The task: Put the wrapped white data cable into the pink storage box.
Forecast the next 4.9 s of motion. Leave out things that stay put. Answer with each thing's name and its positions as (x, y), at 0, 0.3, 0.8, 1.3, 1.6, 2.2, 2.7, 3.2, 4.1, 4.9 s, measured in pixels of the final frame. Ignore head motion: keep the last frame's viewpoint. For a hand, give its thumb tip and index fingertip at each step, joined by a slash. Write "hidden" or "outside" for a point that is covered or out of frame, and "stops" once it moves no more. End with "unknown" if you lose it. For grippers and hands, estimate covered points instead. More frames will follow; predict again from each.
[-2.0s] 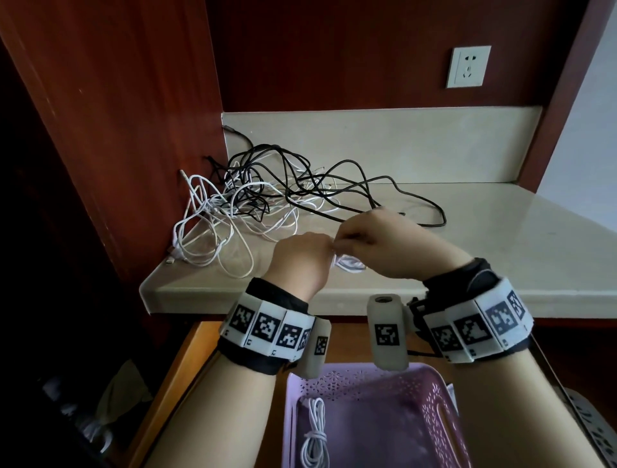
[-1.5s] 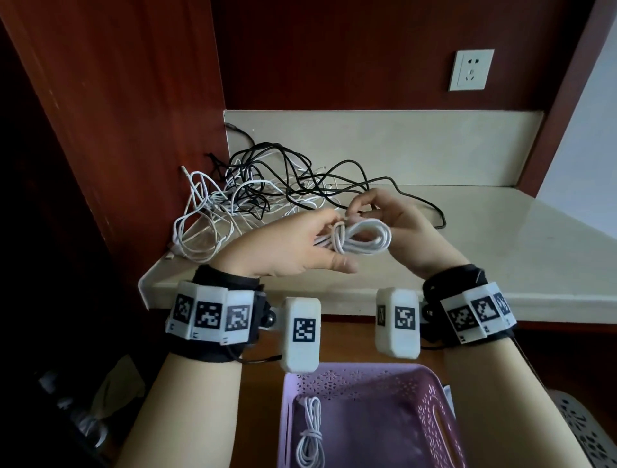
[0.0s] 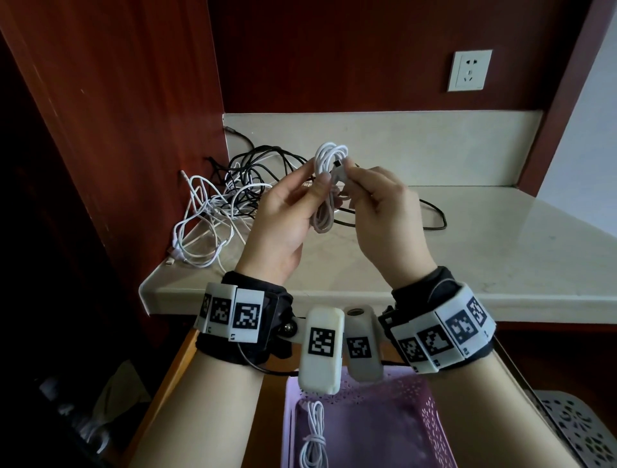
coiled white data cable: (328, 183) (330, 190) (328, 199) (329, 203) (336, 215) (327, 227) (327, 233) (331, 207) (304, 228) (342, 382)
left hand: (325, 176)/(327, 159) (337, 183)/(339, 164) (335, 186)/(335, 166) (337, 194)/(332, 163) (346, 218)/(322, 162) (340, 246)/(329, 164) (336, 248)/(340, 176) (334, 218)/(343, 172) (315, 264)/(305, 205) (339, 420)/(327, 414)
right hand: (353, 179)/(339, 170) (352, 176)/(338, 174) (347, 193)/(341, 200) (343, 192)/(358, 185) (342, 207)/(348, 194) (353, 220)/(341, 215) (358, 222)/(342, 231) (367, 203)/(347, 201) (318, 237)/(310, 229) (339, 376)/(350, 403)

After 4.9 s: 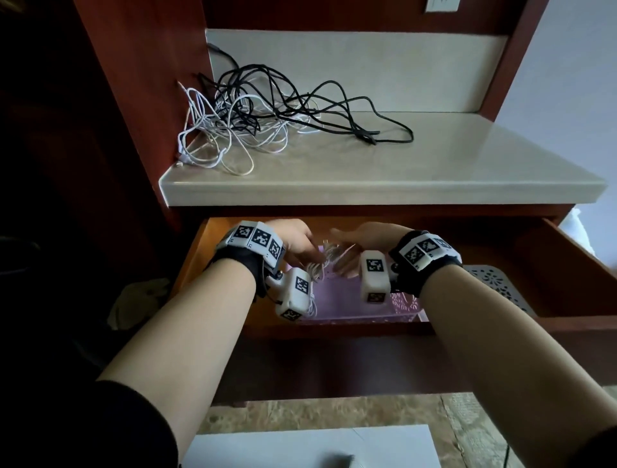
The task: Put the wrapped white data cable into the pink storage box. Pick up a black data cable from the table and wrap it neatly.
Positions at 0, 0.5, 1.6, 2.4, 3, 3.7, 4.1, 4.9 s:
coiled white data cable: (326, 261) (329, 297) (320, 275) stops
long black data cable: (323, 112) (323, 112) (323, 112) (318, 117) (327, 110) (283, 116) (285, 117) (342, 110)
left hand: (325, 262)/(317, 263) (314, 265)/(311, 273) (280, 151)/(278, 161) (317, 147)/(315, 150) (279, 90)/(282, 81) (232, 60)/(232, 36) (251, 82)/(241, 92) (288, 39)/(287, 38)
right hand: (326, 237)/(333, 260) (325, 285)/(326, 285) (322, 150)/(322, 156) (342, 129)/(341, 123) (391, 95)/(390, 103) (282, 75)/(278, 54) (283, 68)/(294, 83) (361, 54)/(352, 62)

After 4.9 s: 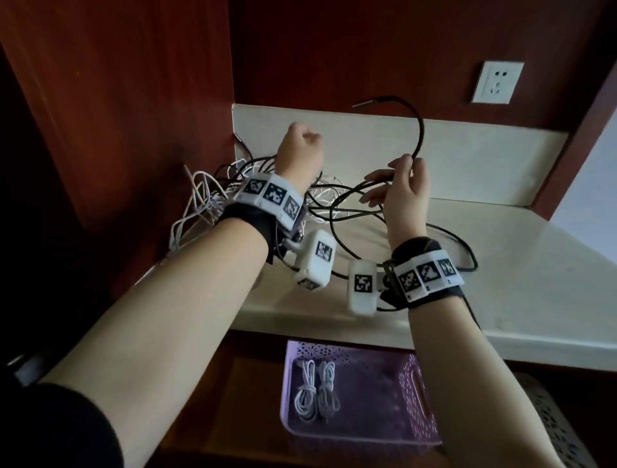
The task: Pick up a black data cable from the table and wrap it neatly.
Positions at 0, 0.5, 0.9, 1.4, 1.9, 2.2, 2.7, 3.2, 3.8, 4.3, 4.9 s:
long black data cable: (371, 198) (383, 210) (392, 221) (374, 191) (379, 194) (360, 195) (369, 218) (354, 219) (321, 245) (361, 219) (382, 210)
left hand: (315, 134)/(314, 132) (345, 182)/(344, 171) (384, 182)/(391, 140) (301, 69)/(305, 68) (304, 147)/(312, 135) (308, 178)/(325, 180) (336, 243)/(354, 243) (280, 160)/(308, 162) (178, 153)/(179, 147) (306, 188)/(313, 197) (361, 200)/(397, 254)
right hand: (404, 160)/(392, 170) (411, 178)/(400, 194) (390, 225)/(386, 235) (447, 151)/(443, 153) (444, 134)/(425, 130) (393, 207)/(383, 161) (401, 203)/(390, 191) (311, 240)/(298, 232) (355, 259)/(366, 266) (456, 177)/(463, 205) (448, 175)/(433, 170)

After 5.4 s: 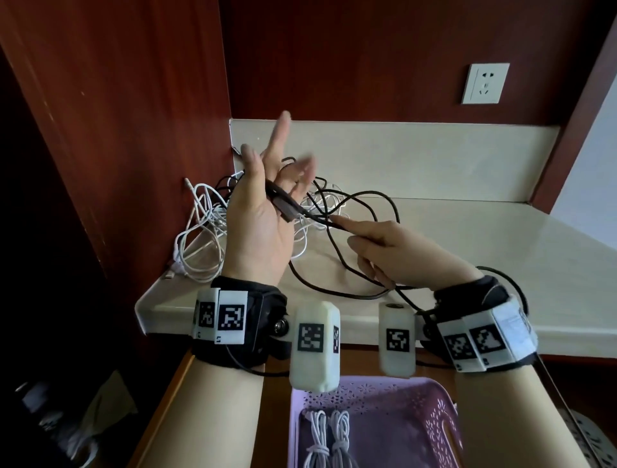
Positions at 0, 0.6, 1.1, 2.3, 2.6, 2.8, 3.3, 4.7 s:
long black data cable: (328, 222) (336, 230) (362, 231) (327, 201) (319, 199) (309, 220) (322, 223) (335, 228)
left hand: (251, 143)/(293, 123) (311, 190)/(282, 158) (380, 239)/(346, 263) (271, 134)/(316, 120) (243, 141)/(266, 124) (217, 145)/(243, 134) (317, 191)/(313, 175) (314, 198)/(314, 221)
right hand: (351, 237)/(327, 212) (376, 237)/(360, 228) (378, 198)/(389, 195) (351, 222)/(347, 223) (365, 198)/(363, 202) (334, 228)/(328, 232) (349, 237)/(340, 242) (359, 233)/(374, 201)

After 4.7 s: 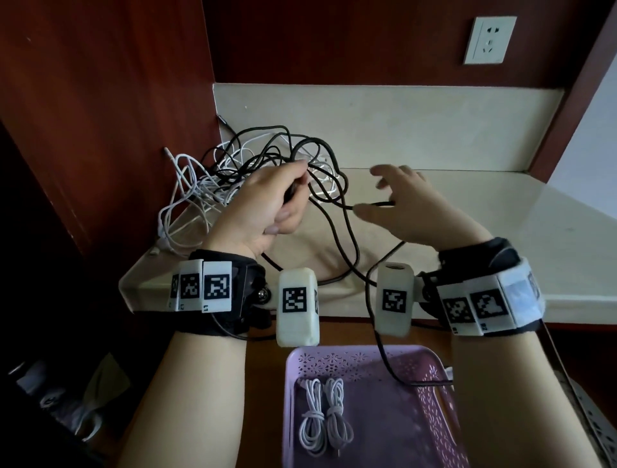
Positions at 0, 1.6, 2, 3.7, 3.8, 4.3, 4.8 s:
long black data cable: (328, 198) (396, 108) (405, 33) (333, 15) (324, 24) (379, 199) (391, 200)
left hand: (305, 164)/(305, 189) outside outside (219, 71)/(205, 62) (215, 75)/(227, 82) outside/(299, 19) (306, 12)/(299, 35)
right hand: (353, 203)/(370, 169) (498, 27)/(494, 35) (386, 55)/(393, 77) outside outside (401, 72)/(394, 88) (382, 130)/(395, 141)

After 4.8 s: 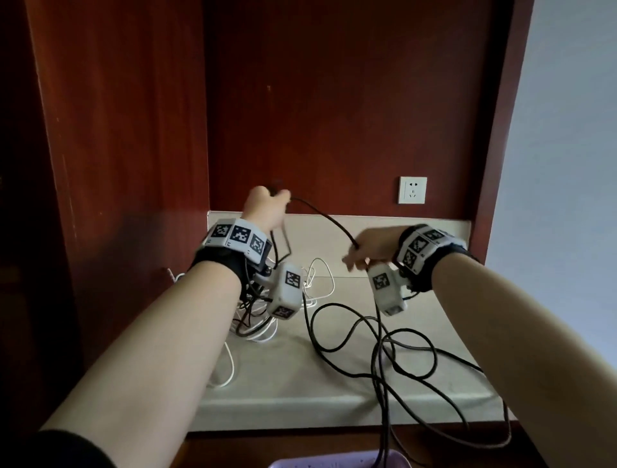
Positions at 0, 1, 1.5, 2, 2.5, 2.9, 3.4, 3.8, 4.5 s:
long black data cable: (352, 314) (305, 207) (325, 211) (324, 214) (340, 211) (320, 291) (340, 262) (321, 291) (309, 322)
left hand: (286, 191)/(282, 203) (254, 175)/(255, 192) (319, 202)/(306, 211) (222, 169)/(214, 178) (253, 183)/(244, 195) (297, 231)/(296, 237) (340, 253)/(328, 276) (322, 285)/(311, 306) (309, 295)/(334, 323)
right hand: (341, 261)/(351, 269) (355, 221)/(351, 228) (334, 217)/(339, 226) (451, 273)/(457, 265) (420, 135)/(395, 103) (380, 270)/(373, 263) (329, 269)/(325, 256) (332, 295)/(319, 295) (343, 285)/(341, 281)

